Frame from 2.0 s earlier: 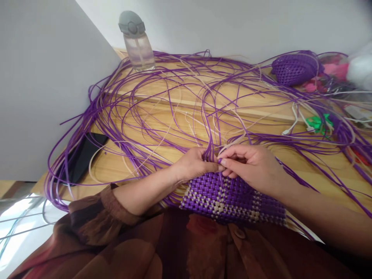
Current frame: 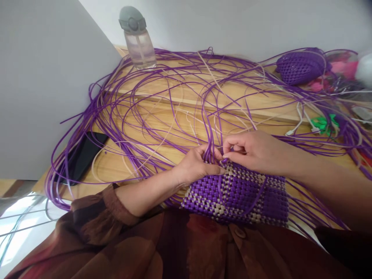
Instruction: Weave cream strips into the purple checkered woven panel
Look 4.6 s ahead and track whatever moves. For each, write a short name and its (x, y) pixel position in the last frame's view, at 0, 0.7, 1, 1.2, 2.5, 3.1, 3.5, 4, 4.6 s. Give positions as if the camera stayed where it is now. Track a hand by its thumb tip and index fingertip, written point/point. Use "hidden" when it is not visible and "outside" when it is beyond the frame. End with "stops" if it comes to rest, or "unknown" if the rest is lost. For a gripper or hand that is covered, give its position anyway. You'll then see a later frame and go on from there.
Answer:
long cream weaving strip: (246, 113) (252, 117) (250, 117) (252, 119) (255, 124) (240, 162) (234, 183) (254, 160) (231, 148)
left hand: (232, 172)/(220, 160) (226, 166)/(222, 163) (228, 163)/(224, 163) (229, 161)/(220, 163) (230, 166)/(219, 166) (231, 168)/(220, 165) (231, 169)/(219, 165) (226, 168)/(219, 165) (230, 170)/(218, 167)
right hand: (228, 156)/(229, 158) (229, 160)/(232, 166) (228, 159)/(235, 169) (228, 161)/(236, 170) (239, 167)/(240, 173) (236, 147)/(233, 147) (246, 184)/(235, 185) (224, 189)/(219, 193) (224, 160)/(226, 159)

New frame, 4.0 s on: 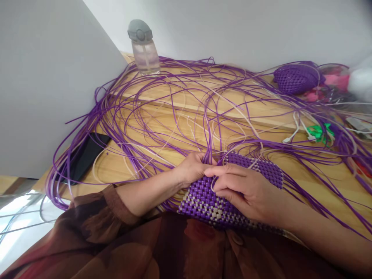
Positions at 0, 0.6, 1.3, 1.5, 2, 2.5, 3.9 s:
long cream weaving strip: (251, 164) (229, 152) (227, 150) (225, 153) (223, 154) (217, 162) (185, 122)
right hand: (221, 192)/(217, 196) (223, 164)/(225, 163) (225, 164)/(227, 169) (224, 161)/(225, 165) (220, 162)/(220, 155) (223, 170)/(223, 164) (194, 144)/(197, 151)

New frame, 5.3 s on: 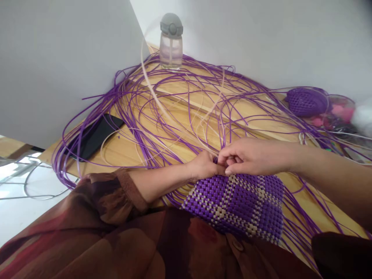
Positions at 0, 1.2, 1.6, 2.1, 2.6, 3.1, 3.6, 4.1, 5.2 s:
purple and cream checkered woven panel: (235, 201) (237, 197) (239, 200) (242, 199) (242, 198) (243, 199) (242, 194) stops
long cream weaving strip: (180, 132) (221, 129) (218, 130) (217, 130) (225, 135) (223, 142) (209, 132) (212, 131) (214, 136)
long purple weaving strip: hidden hidden hidden hidden hidden hidden (246, 152) (236, 161) (230, 180)
left hand: (232, 174)/(228, 171) (237, 174)/(224, 171) (235, 175)/(230, 167) (232, 169)/(227, 163) (230, 171)/(227, 165) (234, 172)/(230, 159) (236, 169)/(226, 168) (235, 169)/(223, 168) (229, 171)/(221, 170)
right hand: (227, 169)/(225, 171) (231, 147)/(231, 152) (217, 157)/(219, 163) (216, 153)/(218, 159) (215, 153)/(212, 158) (209, 154)/(207, 159) (233, 172)/(232, 172) (227, 172)/(230, 168) (232, 187)/(234, 186)

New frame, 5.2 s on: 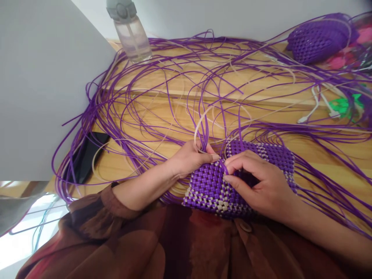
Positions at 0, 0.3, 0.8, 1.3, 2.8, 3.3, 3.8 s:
long cream weaving strip: (198, 124) (202, 131) (189, 128) (194, 127) (192, 126) (191, 126) (194, 124)
left hand: (222, 158)/(215, 159) (222, 160)/(216, 161) (227, 161)/(219, 161) (227, 160)/(219, 160) (225, 165)/(220, 160) (218, 168)/(218, 163) (215, 169)/(221, 160)
right hand: (229, 175)/(230, 174) (227, 177)/(229, 183) (230, 174)/(231, 177) (227, 168)/(228, 175) unknown

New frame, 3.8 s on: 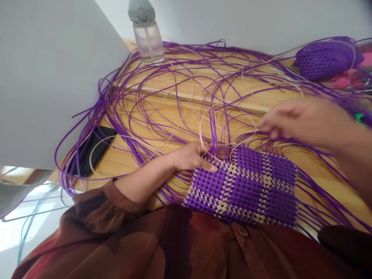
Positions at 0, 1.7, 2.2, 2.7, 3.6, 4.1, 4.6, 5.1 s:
purple and cream checkered woven panel: (243, 187) (235, 199) (234, 197) (233, 201) (238, 201) (239, 194) stops
long cream weaving strip: (201, 129) (207, 116) (206, 121) (206, 122) (208, 124) (210, 121) (225, 134) (219, 128)
long purple weaving strip: hidden (220, 120) (224, 151) (221, 155) (219, 158) (220, 180) stops
left hand: (219, 174)/(225, 166) (222, 174)/(221, 166) (220, 172)/(221, 167) (224, 175)/(223, 168) (226, 172)/(225, 166) (228, 172)/(226, 165) (227, 171)/(222, 165) (230, 172)/(222, 164)
right hand: (257, 117)/(253, 127) (228, 146)/(216, 141) (226, 157)/(230, 163) (216, 158)/(219, 158) (222, 159)/(217, 160) (216, 154)/(220, 157) (225, 159)/(230, 159) (213, 151)/(215, 153)

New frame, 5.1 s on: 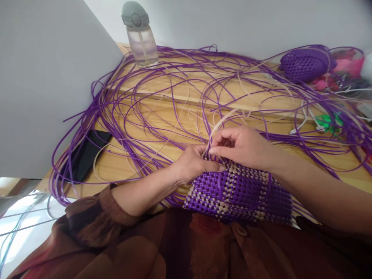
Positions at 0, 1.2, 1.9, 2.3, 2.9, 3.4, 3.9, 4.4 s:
long cream weaving strip: (217, 127) (242, 129) (251, 135) (249, 136) (247, 159) (252, 127) (239, 161) (233, 159)
long purple weaving strip: (220, 180) (220, 182) (217, 183) (215, 184) (223, 189) (227, 168) (228, 152) hidden
left hand: (230, 169)/(221, 162) (229, 167)/(223, 160) (229, 160)/(223, 160) (229, 160)/(221, 162) (228, 160)/(219, 162) (228, 161)/(222, 161) (227, 156)/(222, 161) (230, 163)/(224, 160)
right hand: (211, 150)/(213, 151) (231, 160)/(228, 157) (231, 162)/(229, 166) (234, 163)/(231, 166) (243, 198)/(222, 185) (234, 169)/(229, 173) (228, 156)/(231, 161) (235, 152)/(231, 150)

